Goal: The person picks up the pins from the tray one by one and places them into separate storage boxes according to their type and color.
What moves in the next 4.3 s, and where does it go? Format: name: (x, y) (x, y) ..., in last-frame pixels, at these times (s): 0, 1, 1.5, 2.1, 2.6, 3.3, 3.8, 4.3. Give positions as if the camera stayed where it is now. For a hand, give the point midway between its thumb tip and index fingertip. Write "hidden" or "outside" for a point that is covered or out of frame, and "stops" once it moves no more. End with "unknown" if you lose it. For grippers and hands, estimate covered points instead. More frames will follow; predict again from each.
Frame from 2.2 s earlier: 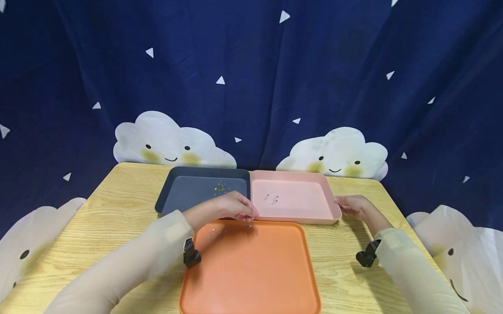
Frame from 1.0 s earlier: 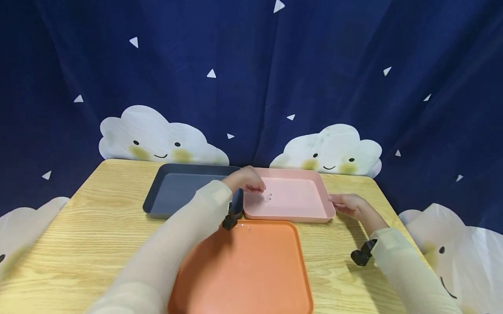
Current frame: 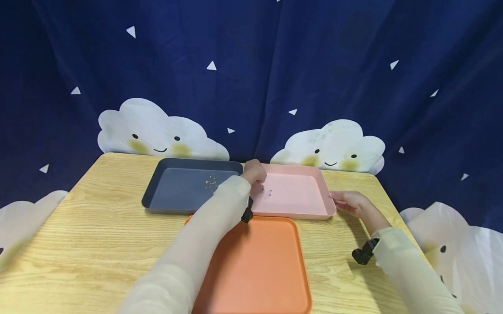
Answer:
small silver safety pin: hidden hidden hidden hidden hidden (256, 248) (259, 236) (262, 211)
left hand: (263, 178) (256, 232) (251, 228) (249, 229) (249, 238) (260, 241) (263, 231) (266, 208)

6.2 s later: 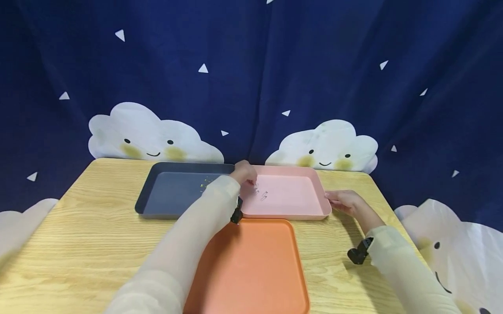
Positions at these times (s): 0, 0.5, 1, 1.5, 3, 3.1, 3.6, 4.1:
small silver safety pin: hidden hidden (235, 224) hidden hidden (238, 230) (240, 235) (242, 224)
left hand: (253, 179) (257, 183) (247, 206) (238, 228) (238, 240) (240, 240) (243, 237) (245, 225)

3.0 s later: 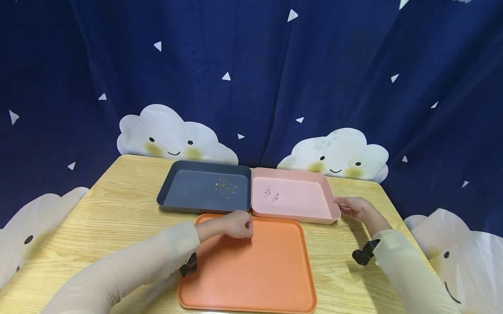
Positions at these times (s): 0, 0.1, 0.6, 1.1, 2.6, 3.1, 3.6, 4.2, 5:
small silver safety pin: hidden (251, 226) (253, 230) (256, 220) (266, 184) hidden hidden (261, 183) (261, 183)
left hand: (251, 235) (253, 235) (256, 232) (258, 222) (269, 183) (265, 178) (271, 180) (246, 209) (226, 231)

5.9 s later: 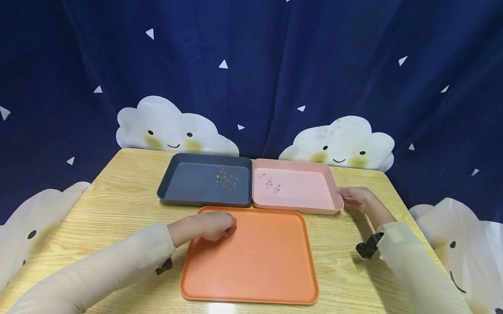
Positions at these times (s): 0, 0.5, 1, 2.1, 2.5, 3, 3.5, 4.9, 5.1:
small silver safety pin: hidden (239, 238) (245, 231) (271, 193) (276, 183) (275, 176) (280, 180) stops
left hand: (228, 232) (236, 238) (244, 230) (272, 194) (279, 180) (276, 175) (277, 176) (212, 225) (213, 226)

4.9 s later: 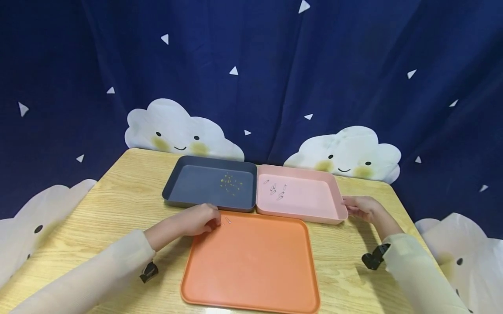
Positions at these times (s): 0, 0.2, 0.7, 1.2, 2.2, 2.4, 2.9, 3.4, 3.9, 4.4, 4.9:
small silver safety pin: hidden hidden hidden hidden (238, 217) (246, 211) (265, 200) (273, 189) (276, 182) (279, 185) (281, 187)
left hand: (216, 228) (216, 229) (216, 230) (222, 231) (240, 220) (248, 213) (268, 203) (277, 189) (281, 179) (279, 178) (269, 190)

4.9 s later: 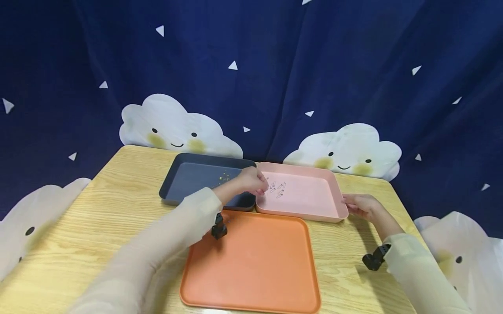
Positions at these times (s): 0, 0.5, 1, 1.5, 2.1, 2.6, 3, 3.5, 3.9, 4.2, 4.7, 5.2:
small silver safety pin: (228, 221) (228, 221) (228, 221) hidden hidden (232, 233) (237, 231) (247, 222) (260, 206) (267, 197) (272, 190) (269, 196)
left hand: (268, 189) (241, 218) (224, 223) (225, 224) (227, 223) (231, 231) (238, 229) (251, 219) (265, 204) (271, 195) (274, 188) (273, 193)

